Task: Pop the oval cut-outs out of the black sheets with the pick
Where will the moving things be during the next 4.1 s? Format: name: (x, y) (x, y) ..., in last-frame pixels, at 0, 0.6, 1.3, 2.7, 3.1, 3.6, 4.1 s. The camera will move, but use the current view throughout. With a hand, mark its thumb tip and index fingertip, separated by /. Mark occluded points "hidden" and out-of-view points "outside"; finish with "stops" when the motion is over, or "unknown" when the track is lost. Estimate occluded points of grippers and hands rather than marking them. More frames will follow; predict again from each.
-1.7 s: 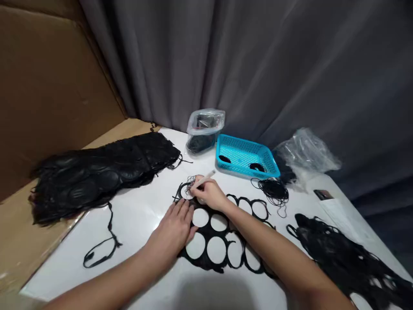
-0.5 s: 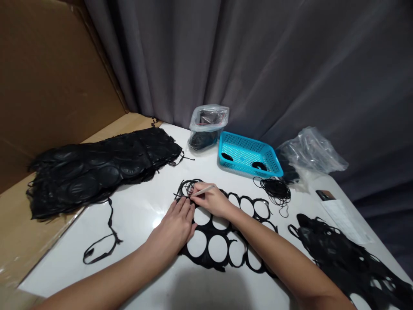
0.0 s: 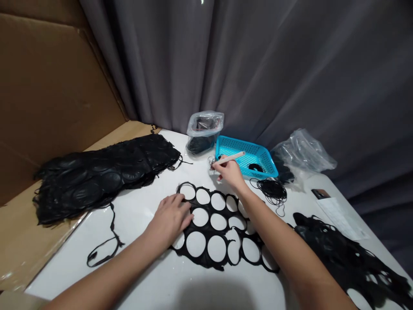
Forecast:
white pick tool: (229, 158) (211, 179) (212, 178) (230, 171) (217, 219) (215, 241) (256, 184)
bunch of thin black rings: (214, 166) (192, 189) (193, 195) (216, 171) (200, 212) (199, 215) (233, 188)
left hand: (191, 213)/(190, 210) (193, 196)/(203, 176) (184, 200)/(187, 185) (184, 249)/(187, 233) (195, 251)/(198, 230) (195, 252)/(198, 231) (196, 245)/(203, 230)
right hand: (212, 163)/(218, 165) (194, 196)/(204, 191) (199, 198)/(200, 195) (217, 172)/(220, 176) (202, 227)/(207, 230) (199, 235)/(200, 240) (234, 184)/(242, 188)

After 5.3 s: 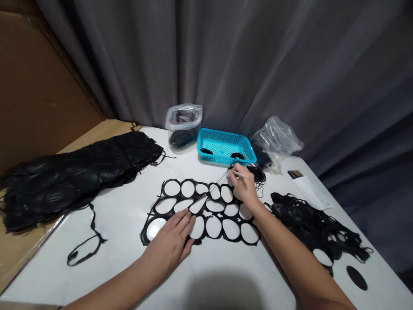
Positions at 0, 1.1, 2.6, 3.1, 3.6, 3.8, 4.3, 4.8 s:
white pick tool: (241, 174) (220, 236) (241, 212) (225, 199) (210, 186) (198, 220) (196, 235) (212, 177)
bunch of thin black rings: (230, 175) (209, 226) (222, 224) (206, 192) (197, 195) (187, 218) (187, 219) (215, 170)
left hand: (191, 236)/(198, 219) (197, 268)/(199, 246) (203, 262)/(209, 238) (201, 263)/(209, 240) (189, 269)/(194, 246) (183, 278)/(181, 252) (179, 276)/(181, 251) (179, 276)/(183, 252)
right hand: (228, 174)/(231, 180) (202, 241)/(206, 247) (237, 224)/(238, 218) (206, 180)/(212, 179) (193, 192)/(201, 193) (178, 236)/(184, 236) (182, 244)/(184, 251) (204, 179)/(202, 185)

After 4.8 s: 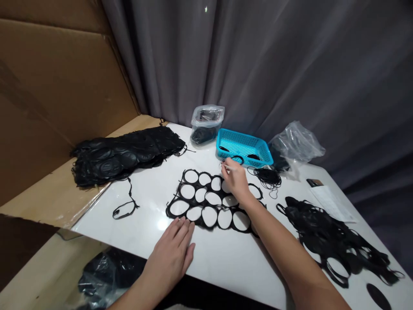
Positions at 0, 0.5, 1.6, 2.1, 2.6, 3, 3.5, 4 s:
white pick tool: (229, 168) (194, 209) (244, 162) (283, 155) (292, 151) (293, 150) (296, 147) (303, 189)
bunch of thin black rings: (232, 162) (186, 201) (223, 164) (248, 166) (253, 154) (254, 156) (253, 150) (244, 158)
left hand: (193, 243)/(198, 225) (181, 243)/(186, 226) (179, 230)/(185, 223) (251, 166)/(257, 141) (248, 145)/(246, 134) (249, 147)/(244, 134) (243, 147)/(241, 139) (250, 143)/(239, 127)
right hand: (221, 169)/(219, 174) (181, 218)/(183, 221) (223, 162)/(229, 169) (261, 159)/(262, 166) (277, 156)/(277, 161) (283, 153)/(280, 160) (286, 143)/(286, 150) (253, 176)/(256, 183)

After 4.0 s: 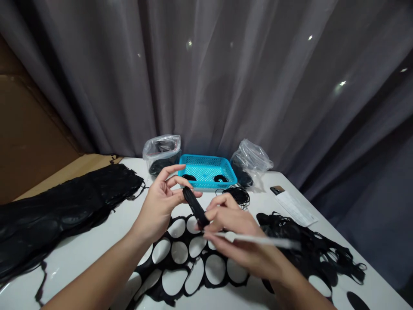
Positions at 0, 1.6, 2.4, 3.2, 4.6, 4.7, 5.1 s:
white pick tool: (258, 240) (230, 163) (384, 230) (318, 226) (270, 209) (278, 201) (291, 205)
black sheet with empty oval holes: (187, 252) (185, 255) (289, 246) hidden hidden hidden hidden
bunch of thin black rings: (196, 208) (222, 177) stops
black sheet with oval cut-outs: hidden hidden hidden (43, 217) (189, 265) (194, 254) (191, 239)
left hand: (197, 191)/(185, 169) (168, 252)/(165, 253) (135, 200)/(133, 196) (98, 201)/(92, 202) (154, 275)/(147, 267) (149, 251)/(142, 256) (140, 237)/(144, 237)
right hand: (205, 233)/(211, 242) (224, 173)/(222, 174) (337, 228)/(327, 232) (295, 216)/(287, 217) (250, 183)/(251, 199) (259, 182)/(259, 197) (269, 183)/(267, 196)

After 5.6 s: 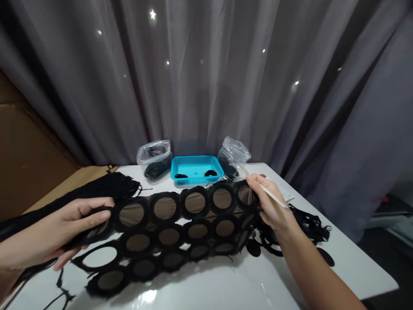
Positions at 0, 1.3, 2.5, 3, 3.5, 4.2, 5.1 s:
white pick tool: (271, 195) (231, 197) (243, 214) (241, 215) (251, 203) (249, 240) (247, 234)
left hand: (117, 213)/(114, 226) (220, 234)/(221, 216) (220, 253)/(227, 234) (219, 251)/(228, 234) (221, 256)/(230, 239) (226, 282)/(237, 258) (225, 282)/(238, 258)
right hand: (245, 176)/(248, 189) (221, 205)/(222, 207) (229, 221)/(234, 225) (229, 223)/(233, 225) (241, 206)/(238, 210) (237, 247)/(241, 251) (246, 232)/(242, 235)

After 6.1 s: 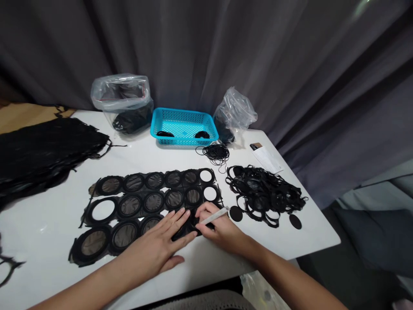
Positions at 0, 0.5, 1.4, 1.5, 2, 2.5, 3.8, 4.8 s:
white pick tool: (213, 218) (234, 185) (200, 217) (204, 209) (202, 171) (201, 173) (183, 178) (187, 194)
left hand: (182, 255)/(197, 234) (184, 256)/(198, 230) (183, 227)/(194, 207) (182, 227)/(194, 209) (185, 205)/(189, 186) (184, 205)/(190, 187) (168, 210)/(172, 191) (164, 235)/(174, 214)
right hand: (198, 225)/(199, 230) (215, 185)/(211, 191) (191, 201)/(190, 206) (198, 189)/(196, 194) (189, 176)/(189, 180) (188, 181)/(188, 185) (169, 186)/(169, 190) (172, 203)/(173, 207)

